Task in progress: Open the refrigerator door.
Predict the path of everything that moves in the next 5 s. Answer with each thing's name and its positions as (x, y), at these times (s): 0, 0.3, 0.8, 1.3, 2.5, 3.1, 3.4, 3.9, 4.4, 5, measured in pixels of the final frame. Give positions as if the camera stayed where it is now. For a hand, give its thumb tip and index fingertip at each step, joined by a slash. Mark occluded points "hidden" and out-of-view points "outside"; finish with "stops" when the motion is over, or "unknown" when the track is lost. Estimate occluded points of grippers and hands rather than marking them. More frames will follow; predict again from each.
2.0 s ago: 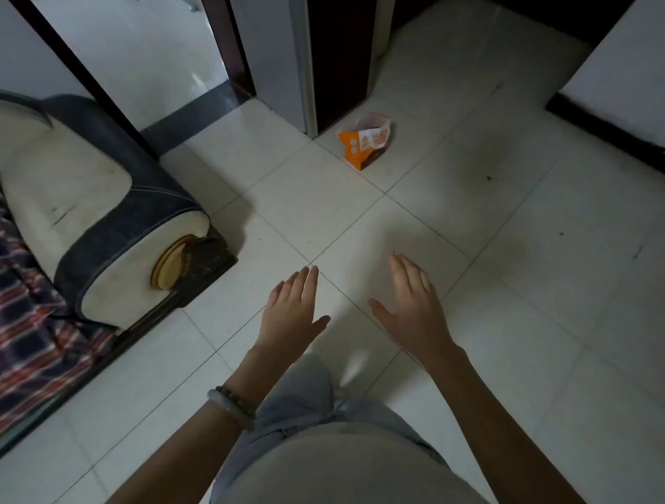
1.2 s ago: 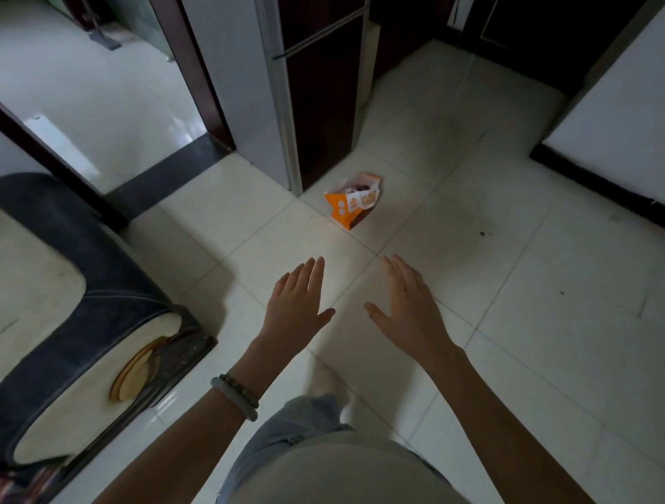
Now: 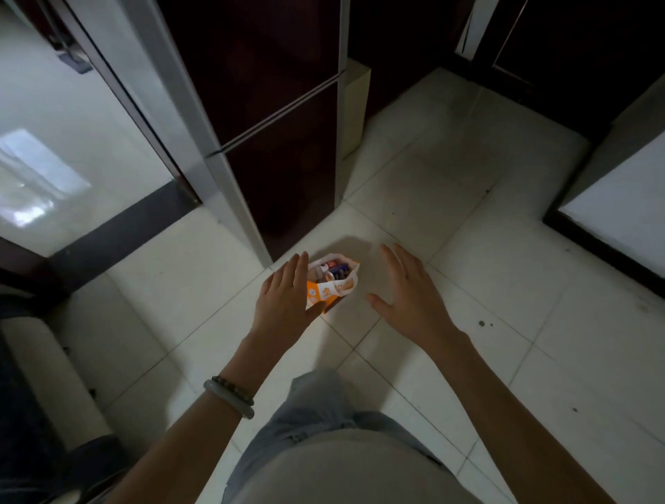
dark red upper refrigerator door: (255, 52) (255, 52) (255, 52) (255, 52) (255, 52) outside outside outside outside outside
left hand: (328, 302)/(304, 252) (342, 247)/(318, 205) (340, 161)/(317, 127) (319, 142)/(288, 113) outside outside outside (300, 16)/outside (458, 30)/outside outside
right hand: (364, 291)/(382, 244) (373, 239)/(390, 195) (360, 155)/(365, 116) (336, 129)/(329, 90) outside outside outside (324, 8)/outside (486, 10)/outside (533, 3)/outside

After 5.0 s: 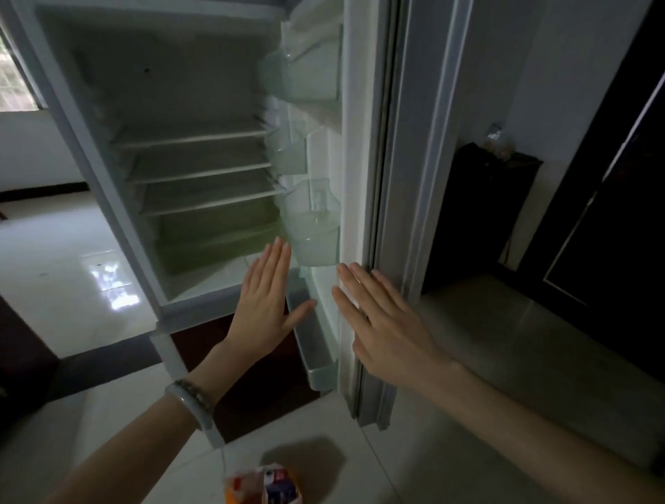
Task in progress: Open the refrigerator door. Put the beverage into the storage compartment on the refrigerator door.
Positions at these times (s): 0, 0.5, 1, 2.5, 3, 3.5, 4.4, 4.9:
dark red upper refrigerator door: (359, 187) (389, 160) (399, 151) (413, 147) stops
orange and white shopping bag: (263, 486) (263, 486) (263, 486) (263, 486) (263, 486) (263, 486) (254, 499) (257, 495)
left hand: (315, 298)/(286, 246) (383, 262)/(380, 221) (448, 247)/(446, 205) (411, 298)/(417, 248) (290, 398)/(281, 349) (221, 492)/(205, 455) (245, 496)/(237, 476) (248, 497)/(238, 475)
right hand: (359, 324)/(339, 281) (432, 300)/(423, 254) (484, 273)/(490, 233) (452, 287)/(459, 242) (329, 382)/(326, 336) (269, 441)/(257, 409) (269, 496)/(258, 476) (275, 502)/(264, 483)

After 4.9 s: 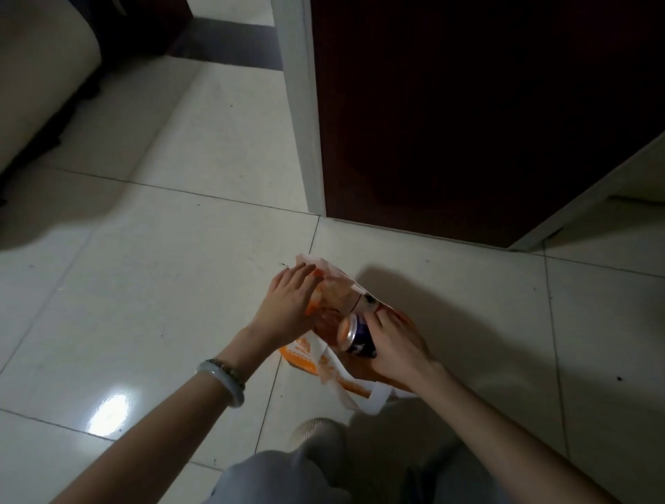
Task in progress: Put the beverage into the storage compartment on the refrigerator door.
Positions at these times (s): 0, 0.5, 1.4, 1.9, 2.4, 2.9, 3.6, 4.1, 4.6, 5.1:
orange and white shopping bag: (341, 335) (354, 331) stops
dark blue Pepsi can: (359, 335) (385, 316) (370, 316) (446, 243) hidden hidden hidden hidden hidden hidden
red-capped water bottle: hidden (332, 327) (338, 335) (349, 260) hidden hidden hidden hidden hidden hidden
left hand: (323, 311)/(323, 267) (332, 311)/(332, 303) (340, 336)/(345, 317) (352, 235)/(368, 184) unknown
right hand: (363, 351)/(359, 311) (383, 344)/(390, 297) (371, 344)/(379, 290) (425, 296)/(454, 207) unknown

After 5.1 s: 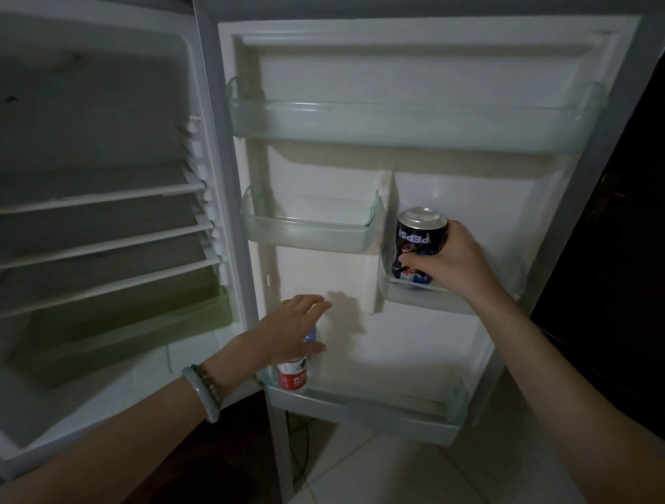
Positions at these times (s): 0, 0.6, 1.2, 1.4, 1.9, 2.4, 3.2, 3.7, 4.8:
left hand: (327, 343)/(331, 299) (278, 370)/(285, 319) outside outside outside outside outside outside outside
right hand: (402, 260)/(410, 233) (323, 269)/(357, 211) outside/(99, 496) outside outside outside outside outside outside

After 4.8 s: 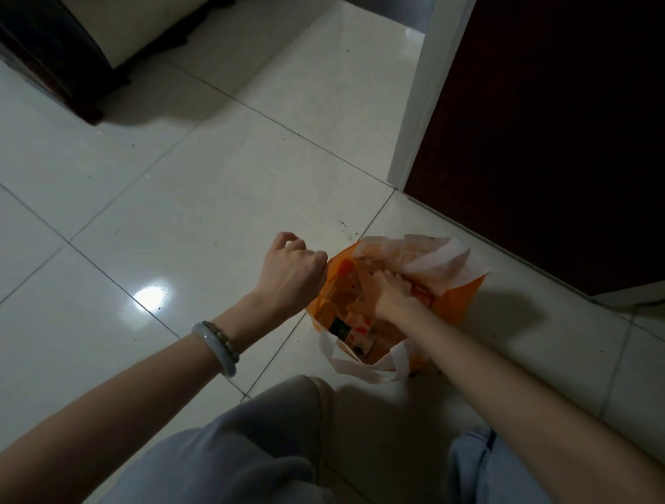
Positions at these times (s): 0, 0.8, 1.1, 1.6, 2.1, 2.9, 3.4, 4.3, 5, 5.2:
orange and white shopping bag: (387, 307) (401, 317) stops
red-capped water bottle: (382, 283) (418, 302) (435, 307) (459, 300) (455, 288) hidden hidden hidden hidden hidden
clear bottle with white cap: (359, 320) (359, 320) (399, 327) (406, 326) (427, 323) hidden hidden hidden hidden hidden
left hand: (329, 257)/(313, 273) (365, 296)/(383, 266) (374, 314)/(366, 306) (372, 327)/(399, 292) (407, 329)/(425, 307) unknown
right hand: (347, 300)/(358, 257) (415, 318)/(416, 268) (431, 322)/(455, 268) (453, 317)/(482, 273) (456, 311)/(486, 258) unknown

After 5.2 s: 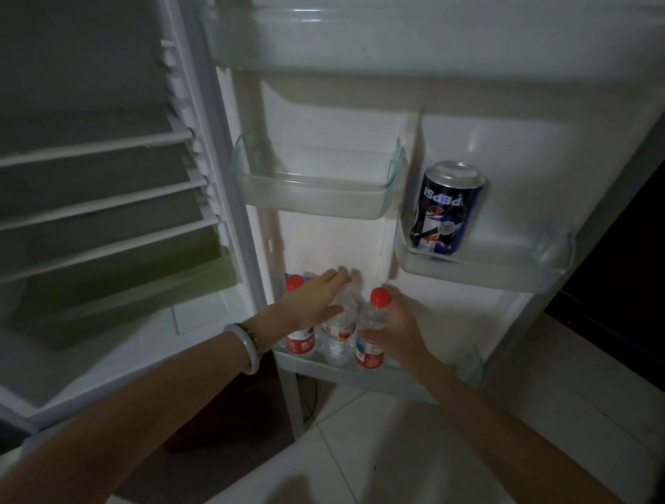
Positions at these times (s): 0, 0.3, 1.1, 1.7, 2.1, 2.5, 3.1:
red-capped water bottle: (373, 329) (374, 331) (365, 353) hidden hidden hidden hidden
left hand: (343, 307)/(351, 273) (336, 342)/(344, 289) outside outside outside outside outside
right hand: (355, 327)/(371, 297) (358, 336)/(380, 295) outside outside outside outside outside

